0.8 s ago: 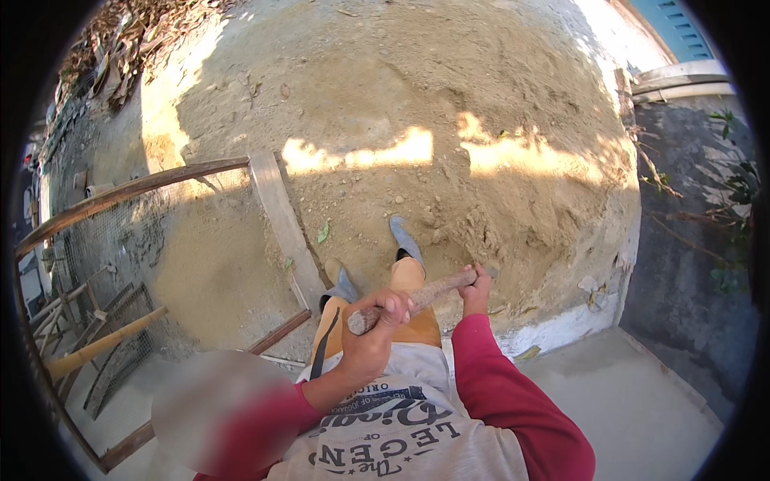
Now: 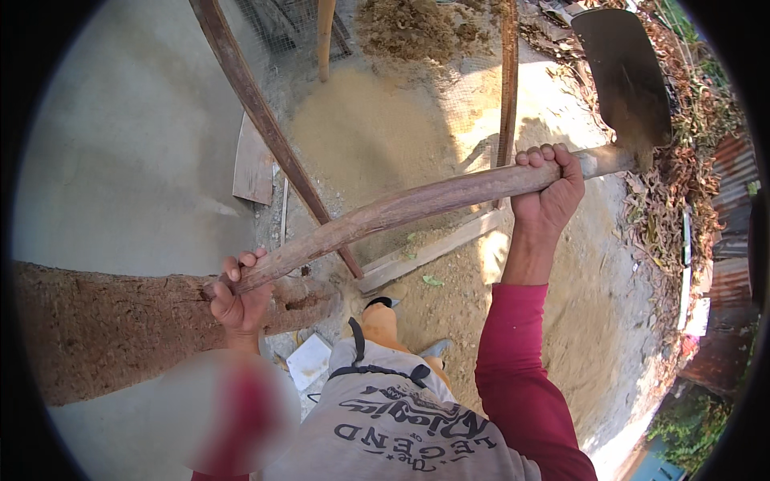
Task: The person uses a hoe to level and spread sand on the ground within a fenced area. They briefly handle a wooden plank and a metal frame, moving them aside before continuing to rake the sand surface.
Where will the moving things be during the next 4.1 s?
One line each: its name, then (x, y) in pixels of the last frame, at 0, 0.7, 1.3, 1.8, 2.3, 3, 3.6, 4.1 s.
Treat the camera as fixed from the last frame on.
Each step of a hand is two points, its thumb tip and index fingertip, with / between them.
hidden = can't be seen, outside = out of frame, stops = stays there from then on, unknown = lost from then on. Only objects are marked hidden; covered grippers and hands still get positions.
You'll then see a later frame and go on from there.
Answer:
wooden-handled metal shovel: (487, 184) (455, 414) (463, 430) (471, 449) (467, 396) (472, 207) (480, 410) (424, 418)
left hand: (214, 288)/(234, 282) (518, 402)/(510, 404) (490, 455)/(488, 451) outside (496, 367)/(486, 379) (222, 291)/(242, 280) (535, 391)/(525, 393) (484, 439)/(481, 436)
right hand: (559, 148)/(559, 152) (428, 413)/(428, 415) (441, 404)/(439, 402) (443, 436)/(444, 433) (468, 397)/(467, 400) (576, 162)/(575, 175) (457, 409)/(456, 411) (393, 398)/(391, 394)

